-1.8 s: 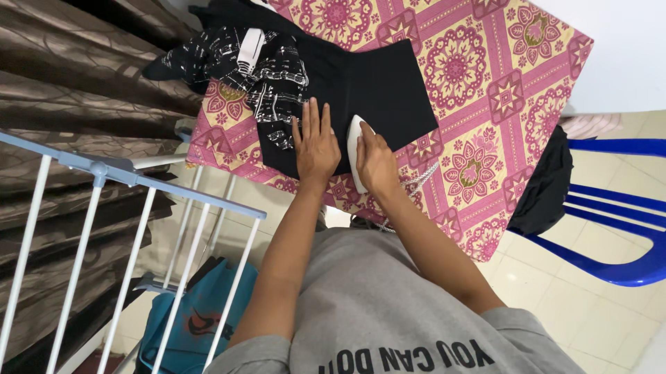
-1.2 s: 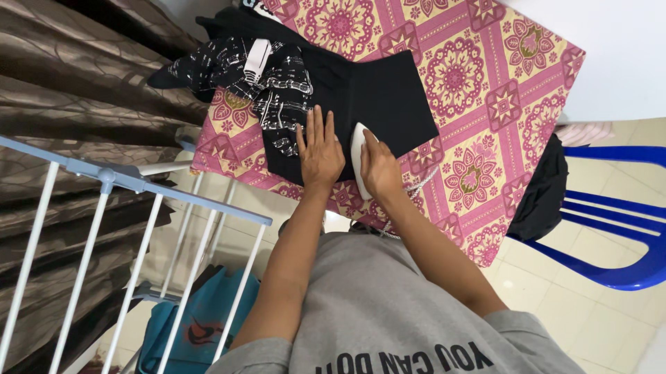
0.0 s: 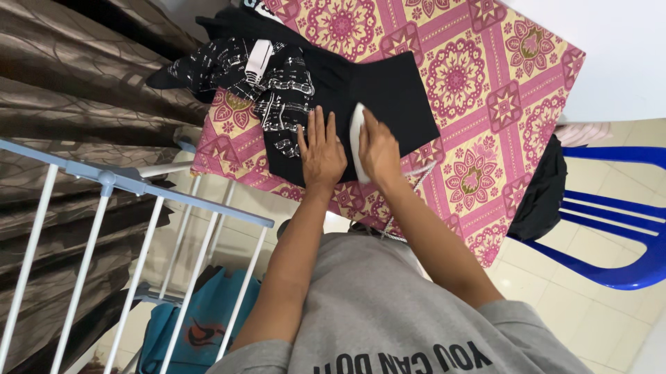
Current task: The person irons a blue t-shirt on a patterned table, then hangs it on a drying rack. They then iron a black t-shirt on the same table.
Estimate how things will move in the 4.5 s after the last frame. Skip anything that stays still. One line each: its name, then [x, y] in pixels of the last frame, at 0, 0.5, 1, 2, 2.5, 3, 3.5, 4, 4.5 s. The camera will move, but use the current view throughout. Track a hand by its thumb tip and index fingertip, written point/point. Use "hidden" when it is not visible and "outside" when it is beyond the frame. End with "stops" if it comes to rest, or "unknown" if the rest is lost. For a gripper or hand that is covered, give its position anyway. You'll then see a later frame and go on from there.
white and pink iron: [362, 142] [361, 115] [361, 128] [366, 88] [377, 107] [401, 130] [412, 83] [493, 130] [506, 152]
left hand: [336, 140]/[330, 112] [336, 139]/[329, 112] [336, 140]/[329, 112] [345, 108]/[348, 78] [347, 110]/[349, 76] [347, 108]/[349, 77] [394, 127]/[391, 100] [405, 141]/[399, 109] [370, 177]/[367, 143]
right hand: [364, 124]/[365, 106] [362, 98]/[363, 79] [362, 108]/[362, 90] [370, 70]/[371, 54] [379, 90]/[380, 72] [403, 114]/[404, 96] [415, 66]/[419, 45] [505, 127]/[516, 112] [492, 170]/[504, 165]

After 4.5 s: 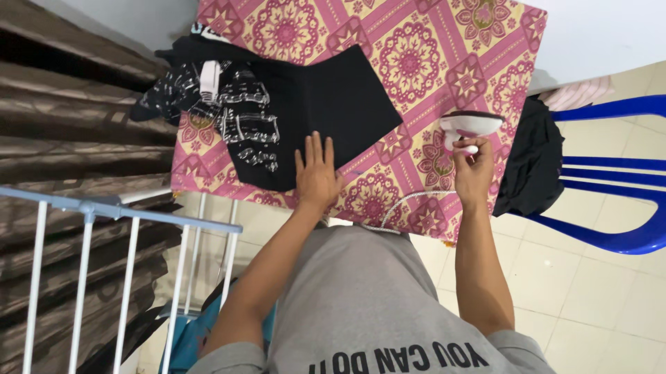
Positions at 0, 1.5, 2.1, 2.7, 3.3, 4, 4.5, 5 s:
black printed t-shirt: [281, 109] [308, 102] [387, 129] [327, 178] [272, 99] [304, 126] [271, 150] [262, 144]
left hand: [338, 174]/[328, 142] [140, 70]/[136, 69] [336, 164]/[329, 138] [285, 148]/[314, 121] [76, 60]/[52, 36] [312, 66]/[323, 44] [287, 108]/[275, 102] [334, 122]/[323, 119]
right hand: [457, 149]/[467, 142] [434, 182]/[467, 142] [491, 94]/[489, 89] [360, 173]/[355, 160] [403, 148]/[397, 118] [394, 145]/[401, 144] [354, 162]/[359, 167] [352, 160]/[353, 138]

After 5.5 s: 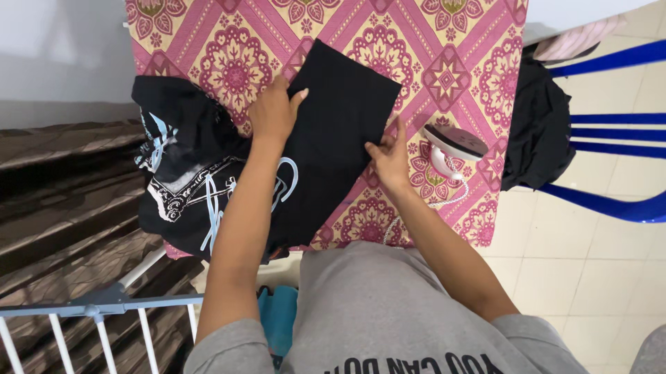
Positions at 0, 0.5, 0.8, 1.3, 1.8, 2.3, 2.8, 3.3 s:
black printed t-shirt: [276, 166] [281, 166] [265, 167] [265, 167] [265, 167] [264, 174] [266, 174] [263, 168]
left hand: [305, 91]/[283, 86] [305, 81]/[294, 68] [335, 89]/[324, 54] [302, 122]/[299, 100] [327, 221]/[310, 195] [303, 237]/[292, 226] [309, 140]/[306, 119] [317, 125]/[298, 95]
right hand: [367, 144]/[400, 112] [363, 128]/[366, 101] [347, 111]/[360, 77] [350, 118]/[367, 82] [332, 185]/[334, 148] [332, 196]/[337, 153] [327, 146]/[323, 117] [336, 124]/[347, 89]

